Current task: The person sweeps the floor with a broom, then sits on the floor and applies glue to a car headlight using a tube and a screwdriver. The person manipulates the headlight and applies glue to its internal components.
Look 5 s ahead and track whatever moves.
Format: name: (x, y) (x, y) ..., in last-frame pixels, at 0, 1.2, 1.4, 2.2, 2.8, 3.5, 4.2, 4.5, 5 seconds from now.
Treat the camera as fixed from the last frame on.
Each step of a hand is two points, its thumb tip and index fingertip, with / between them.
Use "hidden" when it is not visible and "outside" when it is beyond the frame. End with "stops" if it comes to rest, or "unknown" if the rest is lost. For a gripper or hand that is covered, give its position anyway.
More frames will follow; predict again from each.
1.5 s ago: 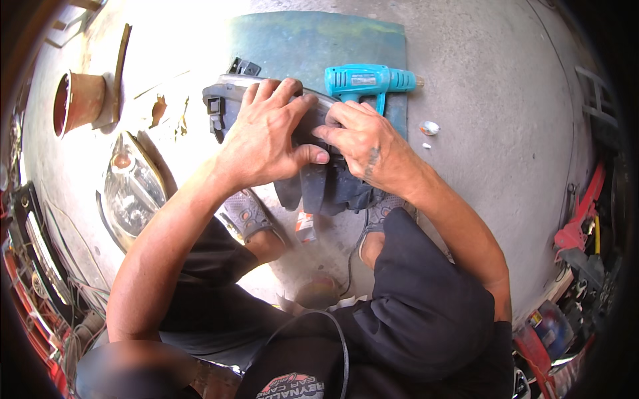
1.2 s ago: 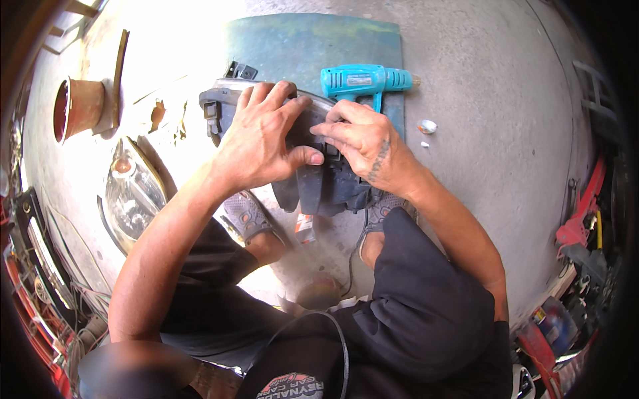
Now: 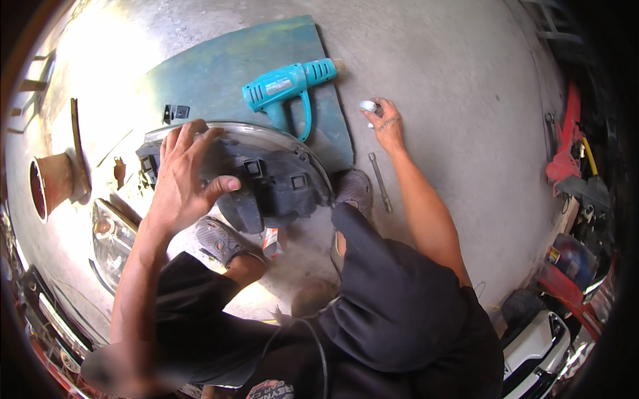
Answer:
small white glue bottle with orange label: (368, 106) (248, 152) (246, 153) (244, 151) stops
right hand: (364, 111)/(371, 99) (270, 147)/(268, 140) (268, 148)/(267, 141) (267, 148)/(265, 139) stops

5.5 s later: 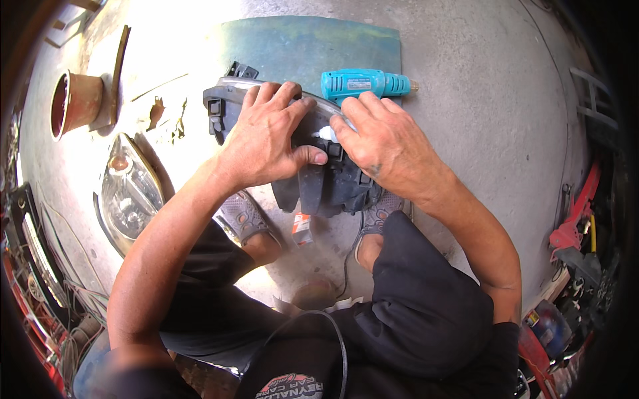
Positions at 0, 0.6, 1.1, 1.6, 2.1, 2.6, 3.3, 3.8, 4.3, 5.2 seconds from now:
car headlight with black plastic housing: (310, 141) (310, 141) (311, 140) (310, 140) (310, 140) (311, 139) (310, 139) (311, 139) (314, 143) (320, 149)
small white glue bottle with orange label: (333, 134) (337, 134) (347, 135) (346, 137) (344, 139) (349, 134) (343, 134) (343, 135) (434, 125) (437, 145)
right hand: (352, 140)/(343, 122) (354, 137)/(343, 119) (363, 141)/(364, 132) (363, 143)/(362, 134) (363, 144)/(364, 138) (364, 143)/(354, 123) (360, 141)/(350, 120) (360, 141)/(348, 120) (433, 133)/(440, 119) (437, 151)/(451, 141)

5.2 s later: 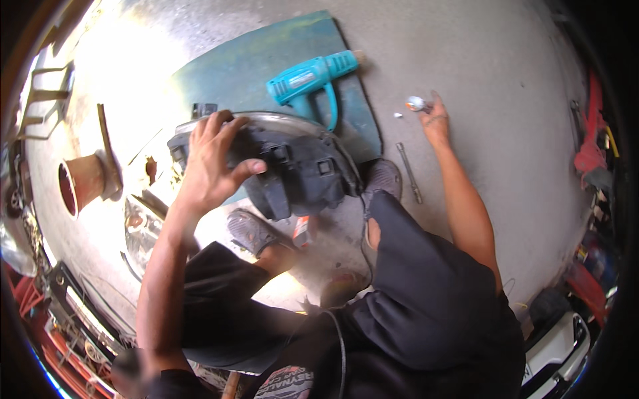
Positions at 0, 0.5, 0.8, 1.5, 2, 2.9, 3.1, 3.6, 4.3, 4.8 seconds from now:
right hand: (419, 110)/(429, 94) (355, 148)/(355, 119) (328, 176)/(328, 122) (331, 192)/(339, 127) stops

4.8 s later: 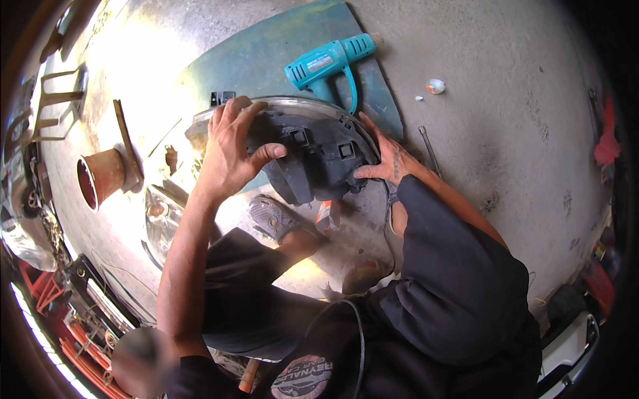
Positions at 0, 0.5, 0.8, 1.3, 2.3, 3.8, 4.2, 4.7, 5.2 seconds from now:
left hand: (292, 154)/(259, 105) (290, 155)/(259, 106) (290, 154)/(259, 105) (291, 155)/(259, 106) (289, 156)/(260, 107) (288, 140)/(262, 98) (290, 141)/(264, 99) (290, 143)/(265, 101) (291, 146)/(265, 103)

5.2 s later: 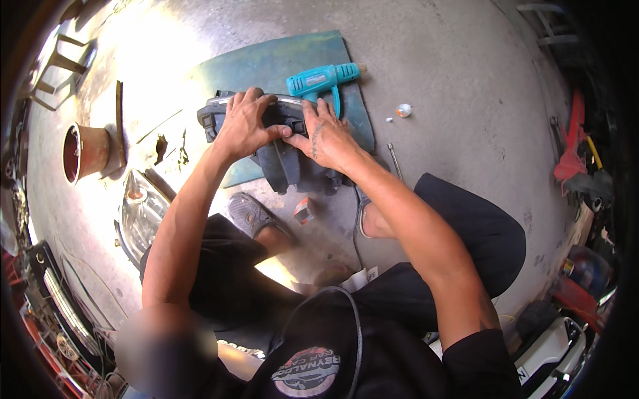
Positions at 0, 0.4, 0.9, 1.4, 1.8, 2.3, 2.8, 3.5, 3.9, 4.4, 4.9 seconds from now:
left hand: (289, 134)/(273, 99) (290, 136)/(273, 98) (286, 144)/(271, 100) (283, 146)/(269, 101) (284, 148)/(266, 100) (284, 150)/(266, 103) (283, 151)/(265, 102) (283, 154)/(252, 112) unknown
right hand: (288, 139)/(308, 100) (291, 139)/(309, 102) (292, 142)/(310, 104) (292, 145)/(311, 105) (294, 147)/(311, 108) (295, 150)/(311, 110) (297, 153)/(312, 111) unknown

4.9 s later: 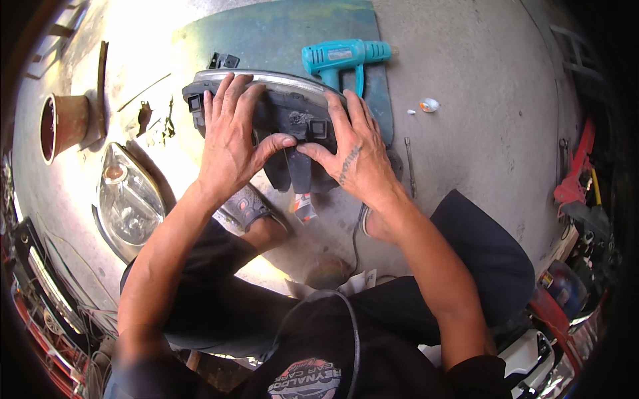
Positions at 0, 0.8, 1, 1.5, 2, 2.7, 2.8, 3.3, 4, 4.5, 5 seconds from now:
car headlight with black plastic housing: (293, 128) (283, 120) (280, 118) (276, 112) (270, 111) (267, 115) (267, 117) (270, 115) (264, 115) (265, 119) (258, 119)
left hand: (292, 139)/(259, 86) (297, 162)/(269, 143) (285, 157)/(259, 137) (270, 140)/(261, 132) (251, 129)/(241, 121) (267, 140)/(259, 135) (270, 141)/(263, 139) (277, 146)/(270, 148) (256, 141)/(242, 128) (222, 126)/(222, 120) (210, 126)/(215, 123)
right hand: (307, 150)/(331, 94) (326, 132)/(334, 77) (318, 130)/(328, 73) (294, 105)/(315, 50) (303, 88)/(321, 44) (314, 138)/(324, 70) (313, 140)/(323, 72) (319, 140)/(331, 76) (297, 133)/(308, 68) (260, 112)/(275, 51) (247, 105)/(261, 53)

